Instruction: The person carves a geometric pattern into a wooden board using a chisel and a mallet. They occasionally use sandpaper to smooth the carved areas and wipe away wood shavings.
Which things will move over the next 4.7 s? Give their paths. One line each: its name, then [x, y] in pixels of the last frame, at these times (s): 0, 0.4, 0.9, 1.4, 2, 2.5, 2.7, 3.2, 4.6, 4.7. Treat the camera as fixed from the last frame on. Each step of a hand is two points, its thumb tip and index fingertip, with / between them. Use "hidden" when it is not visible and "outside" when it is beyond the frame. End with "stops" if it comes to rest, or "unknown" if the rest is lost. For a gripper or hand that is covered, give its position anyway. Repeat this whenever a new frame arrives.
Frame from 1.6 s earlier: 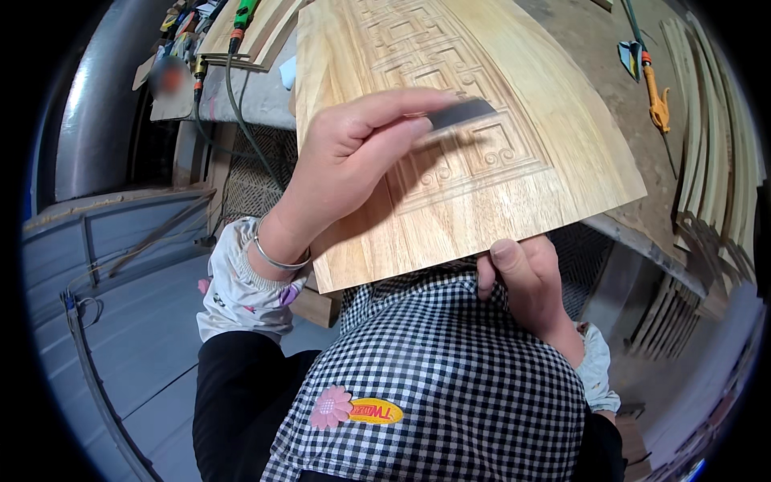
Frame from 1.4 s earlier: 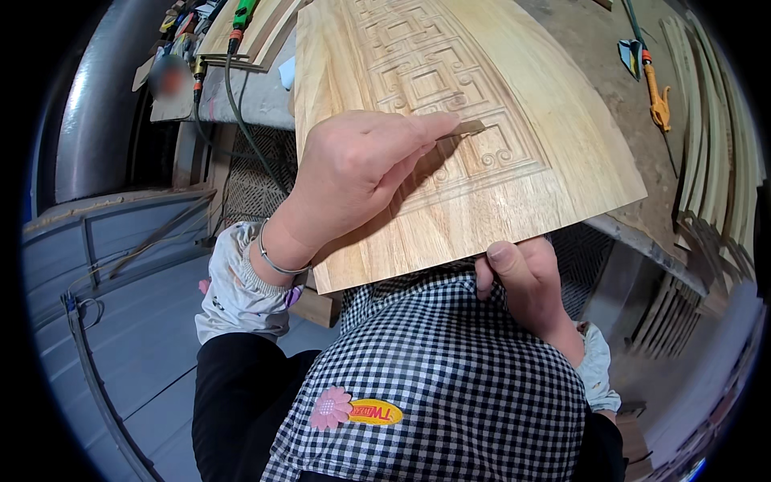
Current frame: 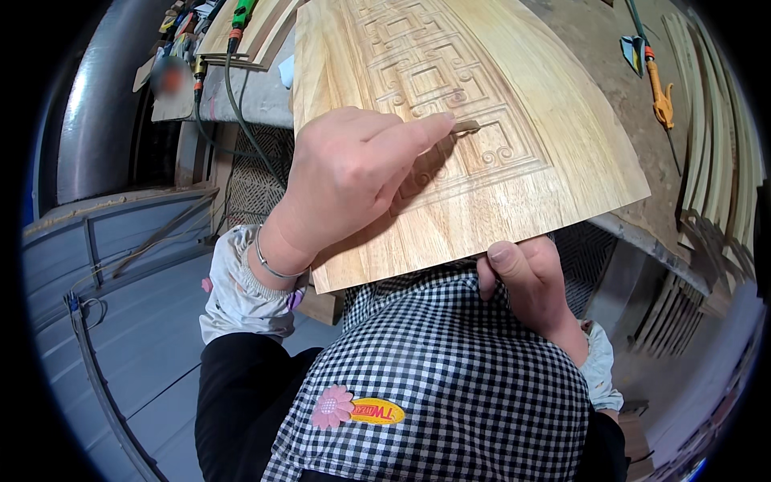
carved wooden board: [446, 96] [442, 93] [442, 96] [443, 96] [442, 95] [432, 98] [432, 101] [436, 96] [412, 85] [411, 89]
yellow-handled carving blade: [463, 127] [449, 135] [461, 131] [460, 129] [495, 215] [542, 234] [540, 230] [531, 236] [590, 70] [525, 87]
left hand: [412, 141]/[444, 121] [422, 140]/[450, 115] [413, 147]/[444, 126] [436, 142]/[455, 117] [455, 235]/[472, 209] [492, 256]/[512, 234] [487, 248]/[510, 221] [463, 258]/[469, 208] [311, 246]/[350, 197] [310, 246]/[348, 196]
right hand: [483, 239]/[482, 286] [483, 238]/[478, 285] [483, 240]/[479, 287] [482, 237]/[477, 284] [495, 261]/[478, 233] [512, 248]/[465, 233] [512, 247]/[473, 208] [520, 221]/[478, 215] [613, 88]/[597, 68] [559, 98]/[543, 79]

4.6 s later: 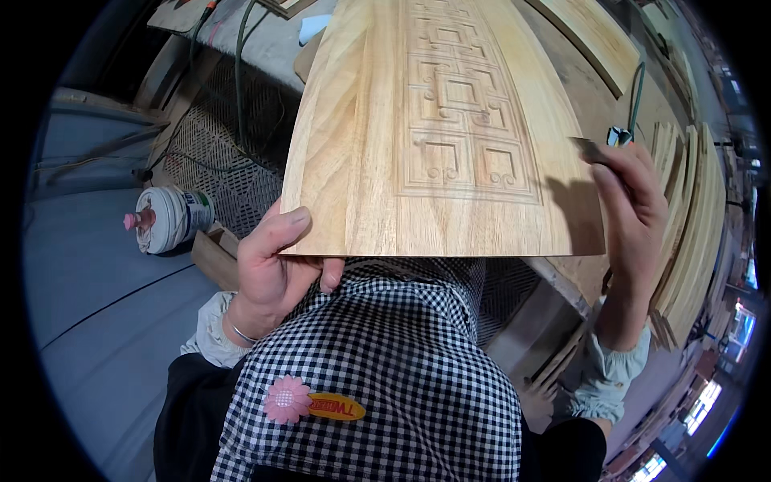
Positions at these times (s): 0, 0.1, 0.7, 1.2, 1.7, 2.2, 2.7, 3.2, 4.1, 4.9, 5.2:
carved wooden board: [446, 99] [443, 102] [438, 103] [438, 103] [431, 110] [431, 111] [429, 129] stops
yellow-handled carving blade: [590, 151] [536, 142] [511, 157] [509, 155] [499, 168] [491, 168] [469, 187] [461, 183] stops
left hand: [292, 211]/[334, 175] [291, 210]/[333, 174] [295, 205]/[330, 172] [297, 205]/[329, 173] [306, 216]/[329, 178] [300, 211]/[330, 184] [337, 205]/[355, 210] stops
right hand: [602, 170]/[596, 151] [558, 161]/[553, 142] [531, 166]/[529, 153] [528, 163]/[532, 156] [512, 177]/[514, 172] [507, 177]/[511, 171] [479, 191]/[484, 186] [477, 186]/[478, 187] stops

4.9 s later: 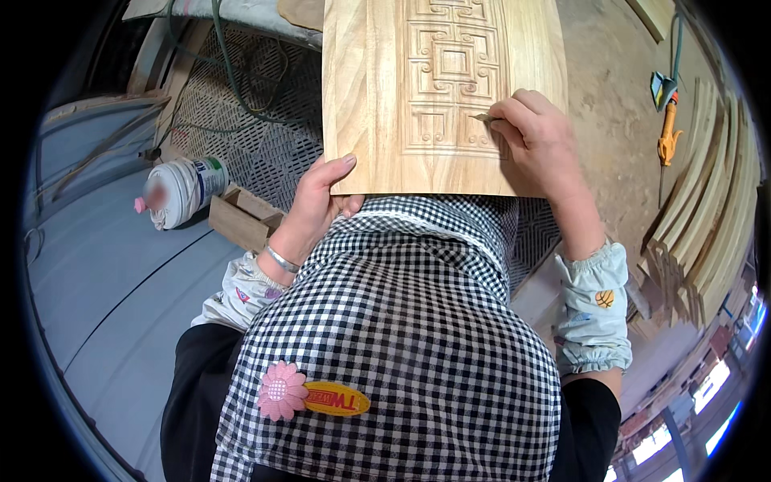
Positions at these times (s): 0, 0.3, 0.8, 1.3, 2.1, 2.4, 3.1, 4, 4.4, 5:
carved wooden board: [446, 58] [445, 58] [445, 60] [445, 61] [445, 60] [445, 61] [445, 58] [451, 31] [503, 37] [525, 41]
yellow-handled carving blade: [484, 118] [485, 119] [480, 121] [481, 121] [480, 121] [480, 118] [485, 122] [620, 111] [647, 107] [636, 92]
left hand: [348, 153]/[367, 155] [347, 152]/[366, 156] [349, 155]/[366, 158] [349, 154]/[365, 154] [349, 153]/[365, 157] [349, 153]/[366, 157] [350, 150]/[367, 156] [361, 164]/[372, 169] [457, 216]/[444, 204] outside
right hand: [500, 121]/[506, 122] [501, 127]/[503, 129] [498, 123]/[500, 125] [496, 125]/[501, 129] [498, 122]/[501, 126] [495, 121]/[501, 127] [502, 128]/[506, 132] [608, 125]/[612, 122] [637, 113]/[643, 108] [616, 104]/[622, 103]

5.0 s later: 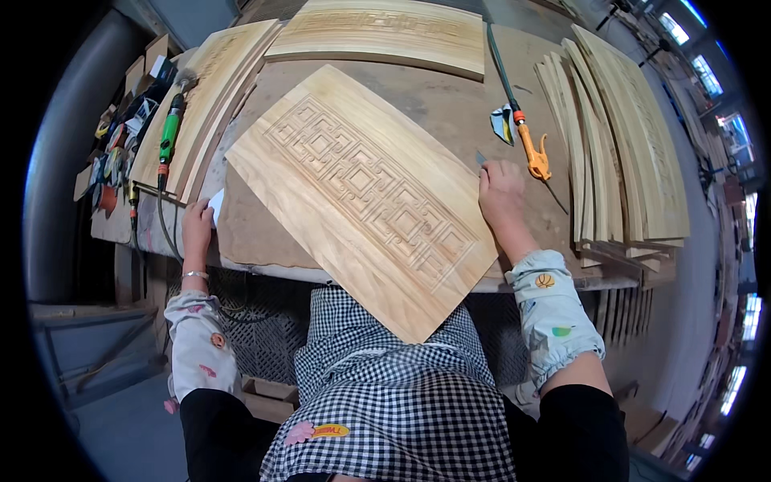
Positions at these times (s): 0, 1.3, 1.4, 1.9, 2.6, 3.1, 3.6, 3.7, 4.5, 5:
yellow-handled carving blade: [482, 160] [510, 182] stops
blue sandpaper disc: [502, 124] [521, 131] [522, 131] [430, 219] [369, 304] [401, 303] [417, 315] [417, 316] [420, 321] [410, 320]
short yellow-handled blade: [504, 128] [523, 136] [508, 151] [431, 226] [357, 297] [367, 298] [397, 300] [396, 291] [389, 296] [379, 280]
left hand: [206, 209]/[201, 201] [229, 201]/[231, 193] [228, 202]/[230, 193] [394, 238]/[394, 215] [366, 311]/[361, 283] [363, 305]/[360, 269] [396, 291]/[403, 277] [402, 291]/[409, 277] [407, 303]/[410, 288] [400, 295]/[399, 292]
right hand: [482, 174]/[486, 169] [523, 145]/[537, 133] [520, 139]/[534, 129] [442, 225]/[454, 202] [395, 288]/[398, 283] [418, 282]/[418, 284] [427, 281]/[425, 276] [432, 278]/[424, 280] [423, 285]/[424, 289] [431, 283]/[410, 285]

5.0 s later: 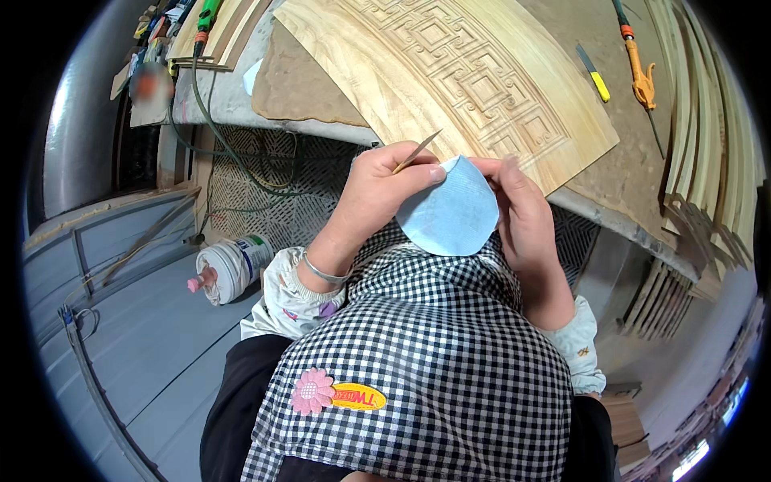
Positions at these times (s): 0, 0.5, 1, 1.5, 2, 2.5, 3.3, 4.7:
carved wooden board: [458, 66] [458, 66] [458, 66] [458, 66] [458, 66] [443, 61] [442, 79] [437, 71]
blue sandpaper disc: [448, 208] [426, 214] [431, 194] [432, 201] [441, 218] [413, 184] hidden [434, 182]
left hand: [441, 175]/[440, 172] [421, 175]/[425, 169] [411, 172]/[423, 182] [411, 179]/[405, 156] [438, 193]/[432, 192] [415, 182]/[412, 184] [444, 135]/[426, 138] [471, 123]/[457, 124]
right hand: [483, 165]/[456, 165] [450, 178]/[446, 167] [449, 167]/[447, 156] [454, 170]/[451, 162] [454, 177]/[457, 170] [516, 166]/[531, 138] [524, 102]/[548, 76] [523, 103]/[550, 77]

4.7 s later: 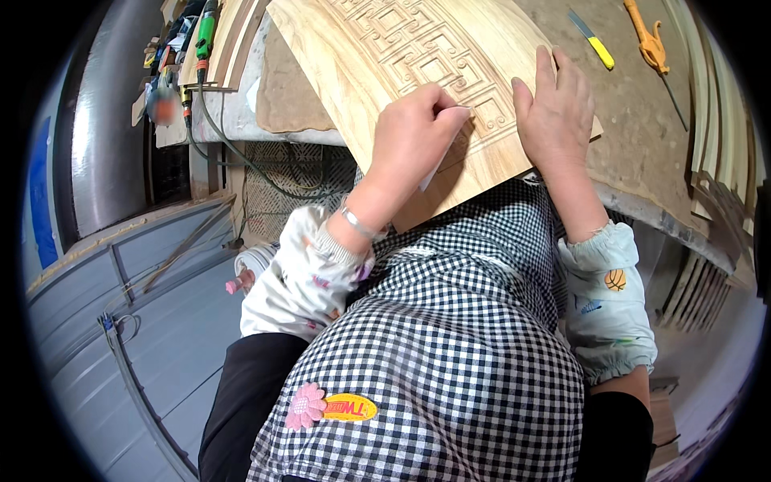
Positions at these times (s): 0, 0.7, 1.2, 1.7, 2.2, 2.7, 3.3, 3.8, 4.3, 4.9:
carved wooden board: [428, 63] [427, 63] [416, 65] [426, 85] [408, 97] [437, 99] [436, 99] [412, 104] [424, 91] [527, 116]
blue sandpaper disc: [429, 178] hidden hidden [362, 253] [255, 168] hidden hidden [347, 188] [383, 140] [317, 151]
left hand: [460, 113]/[448, 115] [481, 101]/[465, 104] [479, 106]/[466, 109] [375, 221]/[383, 213] [247, 180]/[245, 170] [353, 172]/[312, 174] [354, 196]/[316, 192] [328, 171]/[310, 169] [371, 154]/[346, 137] [458, 137]/[420, 128]
right hand: [519, 82]/[544, 49] [516, 84]/[540, 50] [515, 94]/[541, 59] [487, 210]/[482, 154] [566, 253]/[535, 217] [562, 279]/[540, 248] [568, 279]/[545, 245] [569, 270]/[545, 241] [554, 279]/[529, 243] [535, 260]/[523, 229]

